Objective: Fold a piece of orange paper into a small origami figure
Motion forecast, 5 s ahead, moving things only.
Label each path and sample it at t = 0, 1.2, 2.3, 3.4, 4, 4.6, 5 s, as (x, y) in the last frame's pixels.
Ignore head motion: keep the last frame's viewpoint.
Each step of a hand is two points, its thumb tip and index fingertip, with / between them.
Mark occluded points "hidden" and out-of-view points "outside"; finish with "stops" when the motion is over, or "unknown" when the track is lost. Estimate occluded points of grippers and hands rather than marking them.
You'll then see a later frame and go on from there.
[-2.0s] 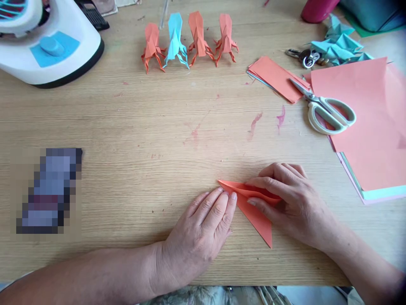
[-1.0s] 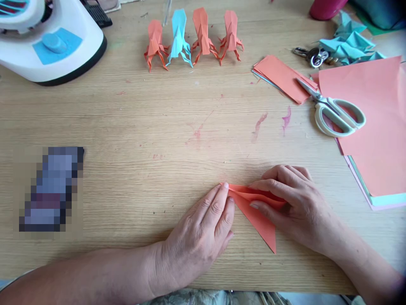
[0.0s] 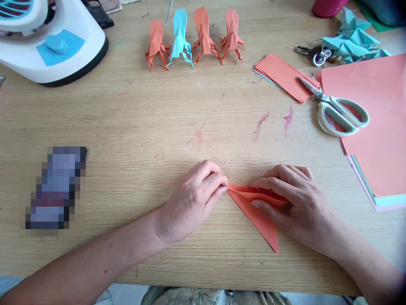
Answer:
left hand: (223, 185)/(227, 190) (224, 182)/(224, 189) (224, 182)/(223, 188) (219, 205)/(233, 188) (215, 203)/(225, 184) (229, 220)/(246, 205) (228, 221)/(245, 205)
right hand: (255, 197)/(251, 189) (262, 189)/(263, 195) (262, 187)/(264, 193) stops

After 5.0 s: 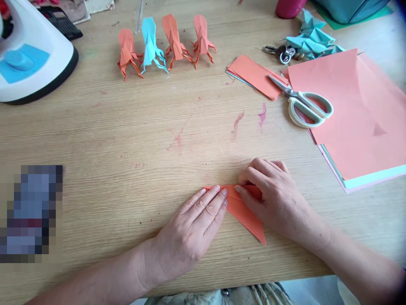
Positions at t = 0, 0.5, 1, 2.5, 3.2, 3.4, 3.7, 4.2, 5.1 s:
left hand: (212, 222)/(228, 204) (213, 225)/(228, 204) (233, 238)/(235, 200) (248, 221)/(244, 189) (243, 216)/(247, 187) (242, 217)/(244, 186) (241, 215)/(242, 184) (230, 220)/(241, 197) (236, 197)/(234, 199)
right hand: (242, 184)/(245, 191) (242, 185)/(246, 191) (254, 186)/(251, 183) (261, 177)/(257, 174) (269, 223)/(253, 208) (263, 217)/(251, 196) (261, 215)/(249, 195) (271, 216)/(247, 199) (277, 224)/(257, 210)

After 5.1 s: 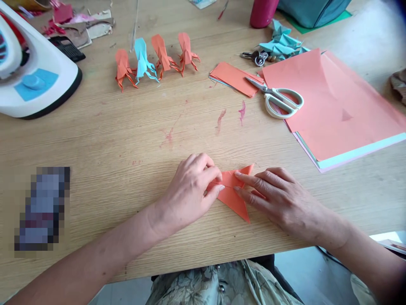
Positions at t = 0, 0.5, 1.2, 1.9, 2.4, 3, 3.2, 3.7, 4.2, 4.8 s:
left hand: (220, 183)/(219, 185) (217, 183)/(222, 162) (206, 180)/(206, 134) (189, 169)/(198, 134) (218, 200)/(233, 192) (221, 202)/(237, 191) stops
right hand: (255, 203)/(240, 194) (253, 202)/(241, 194) (255, 200)/(241, 196) (254, 200)/(242, 196) (257, 199)/(240, 194) (265, 201)/(244, 195) (266, 201)/(245, 194) (255, 172)/(253, 173) (255, 164)/(261, 168) (264, 196)/(244, 194)

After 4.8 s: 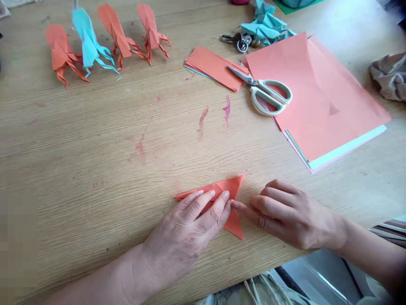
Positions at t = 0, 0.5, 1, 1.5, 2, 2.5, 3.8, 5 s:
left hand: (212, 227)/(231, 203) (214, 224)/(231, 202) (213, 224)/(230, 203) (213, 224)/(230, 203) (213, 224)/(230, 204) (212, 225)/(230, 204) (213, 225)/(230, 204) (223, 213)/(214, 203)
right hand: (260, 214)/(237, 210) (252, 210)/(244, 209) (251, 204)/(246, 203) (253, 198)/(246, 195) (244, 215)/(228, 194) (240, 215)/(236, 185) (236, 208)/(233, 180) (238, 218)/(239, 207)

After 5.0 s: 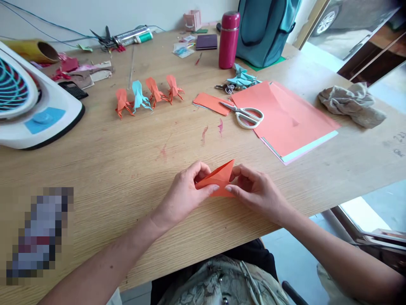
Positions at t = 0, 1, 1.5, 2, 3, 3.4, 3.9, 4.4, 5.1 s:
folded orange origami paper: (218, 180) (193, 181) (194, 182) (192, 188) (210, 170) (213, 172) (200, 166) (186, 167) (188, 176)
left hand: (217, 186)/(211, 180) (203, 169)/(196, 178) (206, 173)/(197, 180) (204, 167)/(194, 177) (203, 176)/(194, 185) (202, 175)/(196, 182) (189, 163)/(180, 168) (198, 163)/(194, 167) (206, 172)/(205, 176)
right hand: (226, 186)/(229, 183) (199, 182)/(206, 184) (203, 182)/(211, 186) (202, 186)/(212, 189) (200, 174)/(203, 175) (204, 166)/(212, 174) (210, 158)/(216, 166) (204, 170)/(213, 175) (198, 188)/(205, 196)

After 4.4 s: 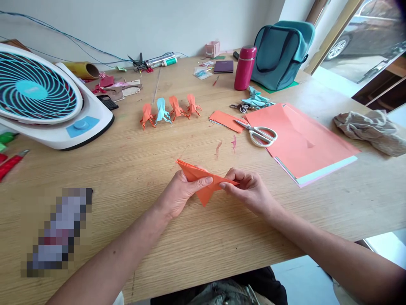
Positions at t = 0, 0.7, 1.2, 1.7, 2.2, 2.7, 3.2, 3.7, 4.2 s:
folded orange origami paper: (203, 180) (203, 189) (195, 183) (204, 194) (206, 202) (199, 193) (187, 190) (183, 193) (193, 175)
left hand: (216, 178)/(210, 181) (222, 188)/(220, 191) (209, 182)/(206, 180) (206, 170)/(202, 179) (203, 168)/(205, 176) (192, 162)/(193, 168) (170, 166)/(171, 170) (167, 169)/(171, 172) (166, 167)/(165, 169)
right hand: (220, 185)/(228, 190) (213, 202)/(218, 211) (217, 199)/(225, 201) (213, 203)/(228, 208) (214, 202)/(231, 210) (214, 205)/(228, 211) (226, 180)/(231, 193) unknown

